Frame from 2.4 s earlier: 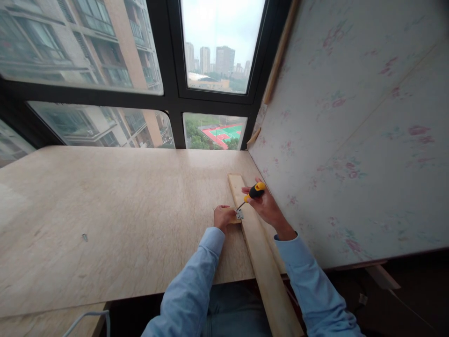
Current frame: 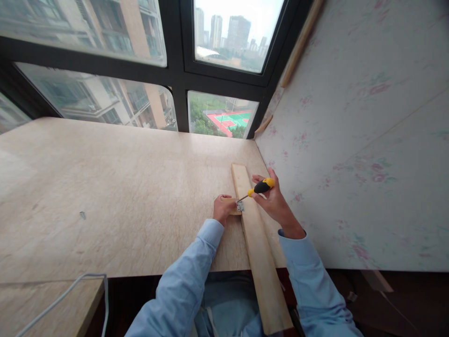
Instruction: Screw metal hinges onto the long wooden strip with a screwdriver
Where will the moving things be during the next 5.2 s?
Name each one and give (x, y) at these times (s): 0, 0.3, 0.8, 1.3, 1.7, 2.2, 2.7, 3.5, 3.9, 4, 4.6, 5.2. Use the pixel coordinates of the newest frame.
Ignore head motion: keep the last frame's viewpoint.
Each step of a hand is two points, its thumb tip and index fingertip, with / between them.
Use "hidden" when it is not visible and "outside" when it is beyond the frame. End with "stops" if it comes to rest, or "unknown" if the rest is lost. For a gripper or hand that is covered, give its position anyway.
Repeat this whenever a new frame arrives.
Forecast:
right hand: (251, 192)/(267, 166) (247, 188)/(271, 166) (249, 188)/(272, 165) (249, 190)/(270, 164) (248, 186)/(259, 180) (248, 185)/(259, 179) (247, 186)/(254, 174) (251, 190)/(256, 174) stops

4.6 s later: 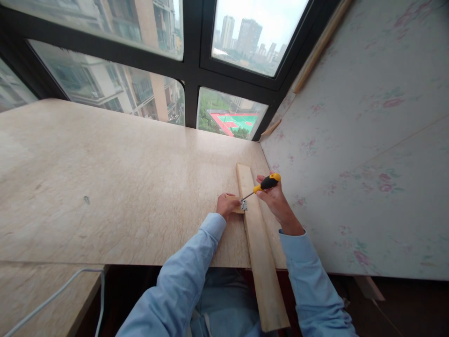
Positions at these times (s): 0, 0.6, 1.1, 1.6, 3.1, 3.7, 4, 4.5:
yellow and black screwdriver: (260, 187) (261, 187) (258, 185) (259, 187) (262, 186) (270, 200) (272, 205) (274, 207)
right hand: (256, 188)/(268, 172) (259, 189)/(266, 174) (257, 185)/(263, 175) (258, 186)/(265, 176) (256, 185)/(270, 182) (264, 191)/(270, 191) (266, 197)/(271, 198) (270, 198)/(273, 199)

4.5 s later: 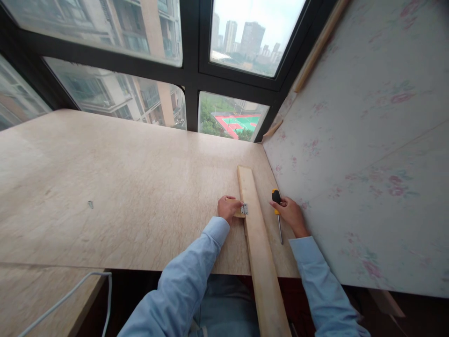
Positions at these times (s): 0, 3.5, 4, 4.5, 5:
small metal screw: (91, 204) (228, 206) (257, 206) (246, 206) (243, 208)
right hand: (272, 201)/(276, 202) (229, 204)/(231, 208) (263, 213)/(258, 206) (249, 207)/(247, 206) (246, 211)/(243, 209)

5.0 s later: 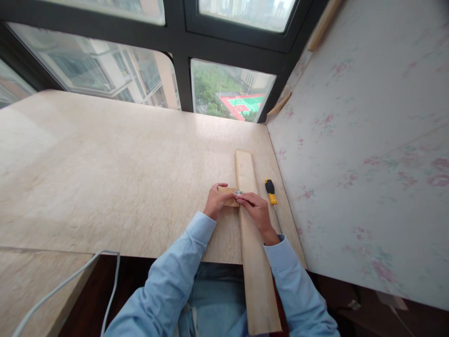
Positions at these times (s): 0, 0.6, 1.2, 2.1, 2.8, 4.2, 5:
yellow and black screwdriver: (273, 199) (273, 199) (273, 199) (272, 199) (272, 181) (266, 187) (265, 186)
right hand: (239, 199)/(236, 197) (240, 200)/(236, 199) (237, 200)/(238, 201) (269, 195)/(275, 191) (275, 183)/(269, 175) (260, 192)/(261, 182) (269, 189)/(264, 170)

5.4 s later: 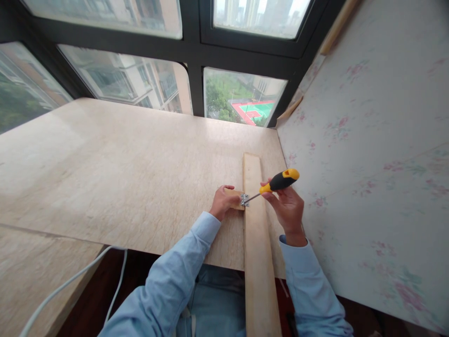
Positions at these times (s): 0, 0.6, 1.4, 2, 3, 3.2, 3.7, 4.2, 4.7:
right hand: (263, 194)/(268, 182) (269, 192)/(269, 180) (273, 190)/(275, 169) (264, 188)/(267, 170) (262, 190)/(270, 174) (266, 190)/(269, 169) (265, 188)/(271, 170) (262, 191)/(271, 169) (259, 194)/(267, 171)

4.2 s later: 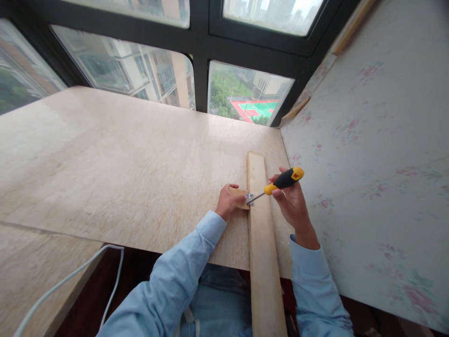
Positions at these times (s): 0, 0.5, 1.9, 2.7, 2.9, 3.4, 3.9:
right hand: (271, 191)/(280, 169) (267, 194)/(276, 170) (274, 194)/(276, 172) (270, 189)/(274, 176) (280, 188)/(275, 172) (270, 189)/(274, 178) (276, 189)/(275, 172)

